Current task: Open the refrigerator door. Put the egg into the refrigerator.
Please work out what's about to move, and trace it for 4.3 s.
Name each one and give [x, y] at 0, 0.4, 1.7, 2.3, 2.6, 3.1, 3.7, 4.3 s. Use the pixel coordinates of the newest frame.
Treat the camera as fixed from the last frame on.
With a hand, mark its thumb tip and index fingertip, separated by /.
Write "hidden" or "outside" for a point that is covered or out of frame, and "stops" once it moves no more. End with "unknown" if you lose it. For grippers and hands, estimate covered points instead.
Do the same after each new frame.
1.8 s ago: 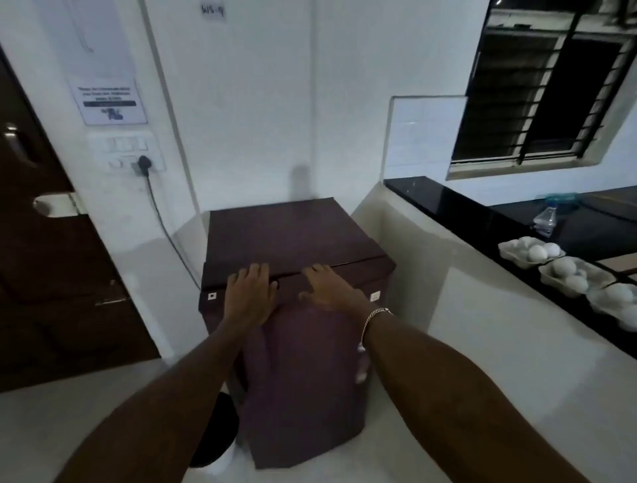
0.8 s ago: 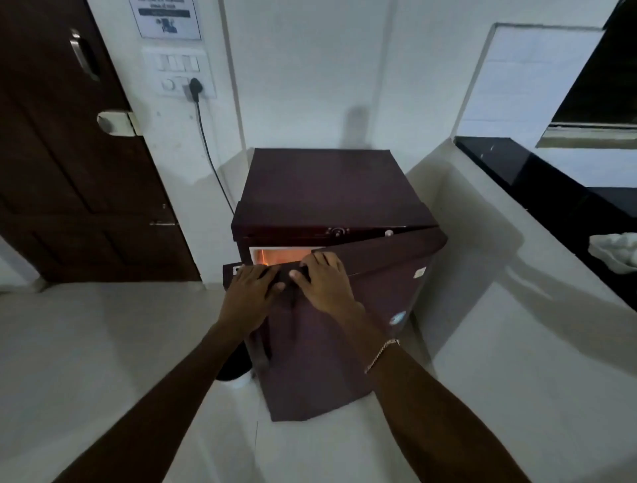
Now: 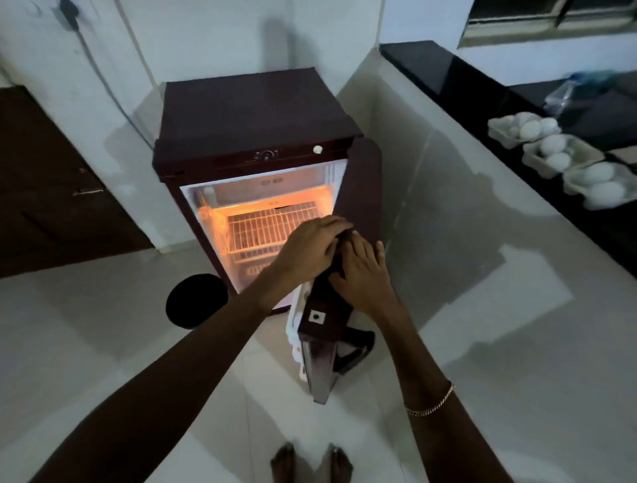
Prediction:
maroon refrigerator door: [338, 279] [379, 274] [425, 247] [426, 243] stops
white egg: [598, 173] [598, 173] [598, 173] [598, 173] [598, 173] [598, 176] [599, 148] [411, 254]
white egg: [606, 193] [606, 193] [606, 193] [606, 193] [606, 193] [602, 192] [611, 173] [445, 260]
left hand: [333, 240]/[348, 224] [413, 229]/[422, 217] [480, 200]/[471, 191] [491, 199]/[486, 183] [560, 173]/[566, 158] [591, 181]/[614, 164] [583, 158]/[610, 139] [418, 264]/[416, 246]
right hand: [334, 267]/[340, 239] [427, 274]/[432, 235] [511, 225]/[526, 216] [551, 204]/[560, 199] [602, 186]/outside [593, 189]/[607, 185] [597, 170]/[625, 159] [437, 262]/[450, 246]

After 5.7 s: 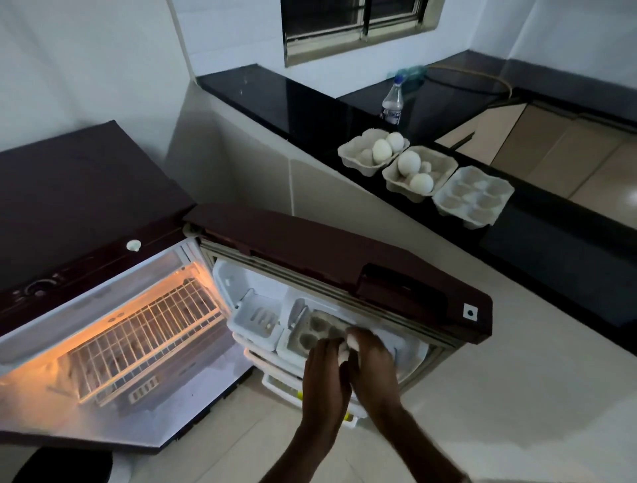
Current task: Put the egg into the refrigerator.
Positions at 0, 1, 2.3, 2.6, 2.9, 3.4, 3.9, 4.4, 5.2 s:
white egg: [409, 162] [410, 171] [292, 353] [328, 355] [329, 348] [326, 346] [322, 355] stops
white egg: [421, 183] [419, 185] [321, 348] [338, 334] [334, 333] stops
left hand: [353, 364]/[350, 340] [407, 176]/[413, 164] [300, 365]/[289, 342] [331, 364]/[324, 353] [333, 357]/[330, 351] [334, 354]/[328, 335] [348, 233]/[355, 220] [376, 154]/[372, 137] [387, 152]/[384, 143]
right hand: [354, 358]/[342, 335] [413, 182]/[419, 178] [312, 358]/[315, 334] [336, 344]/[332, 329] [328, 338]/[325, 340] [337, 347]/[326, 331] [364, 227]/[352, 226] [401, 151]/[404, 142] [396, 149]/[395, 137]

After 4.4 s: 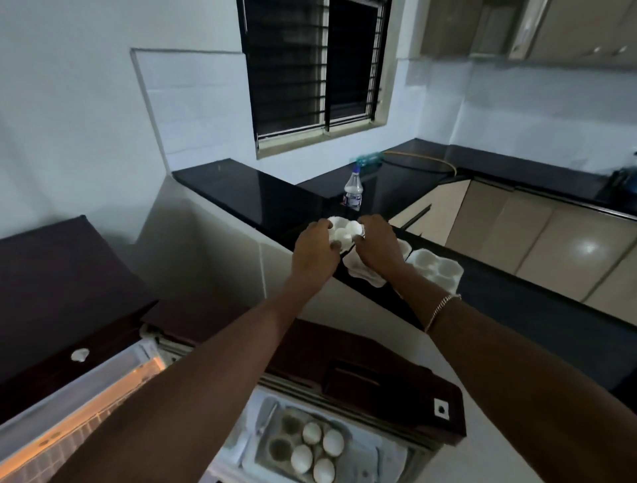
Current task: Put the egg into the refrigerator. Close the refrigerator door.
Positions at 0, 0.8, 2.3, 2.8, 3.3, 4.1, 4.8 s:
maroon refrigerator door: [309, 408] [309, 408] [309, 408] [309, 408] [309, 408] [279, 465] outside
white egg: [338, 239] [346, 237] [272, 475] [276, 456] [272, 452] outside hidden
white egg: [354, 229] [350, 228] [290, 441] [288, 422] [284, 426] hidden hidden
left hand: [335, 243]/[330, 227] [347, 238]/[344, 230] [283, 481]/[275, 454] [286, 449]/[285, 448] [288, 454]/[278, 431] outside/[337, 443] outside
right hand: [358, 238]/[361, 228] [356, 234]/[354, 223] [290, 458]/[284, 452] [288, 436]/[281, 416] [291, 451]/[280, 430] [333, 403]/[320, 360] outside

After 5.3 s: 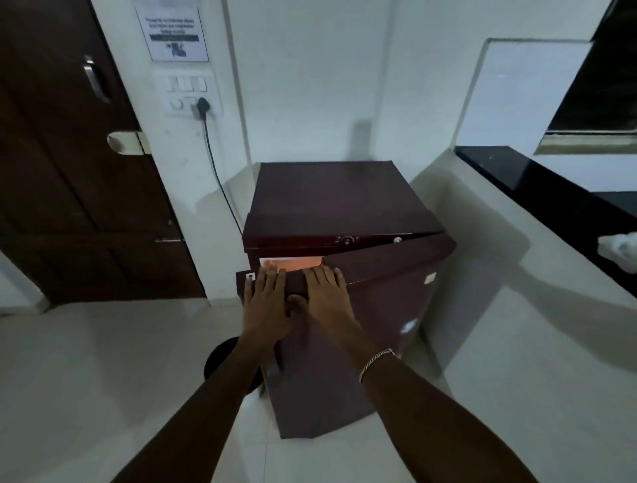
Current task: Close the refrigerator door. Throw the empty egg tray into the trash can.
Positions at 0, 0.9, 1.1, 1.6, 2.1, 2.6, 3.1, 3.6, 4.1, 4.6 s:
maroon refrigerator door: [338, 334] [379, 277] stops
six-cup white egg tray: outside outside outside outside outside outside outside outside outside [526, 206]
beige pulp egg tray: outside outside outside outside outside outside outside outside [617, 257] [505, 220]
white scalloped egg tray: [619, 250] [619, 250] [619, 250] [619, 250] [619, 250] [619, 250] [619, 250] [625, 254] [610, 261] [504, 223]
left hand: [293, 306]/[281, 266] [310, 272]/[316, 260] [373, 270]/[377, 261] [592, 286]/[587, 280] outside outside outside [636, 221]/outside [604, 240]/[603, 236] [484, 214]/[488, 205]
right hand: [289, 294]/[306, 268] [322, 269]/[320, 253] [383, 267]/[381, 262] outside outside outside outside outside outside [530, 222]/[555, 204]

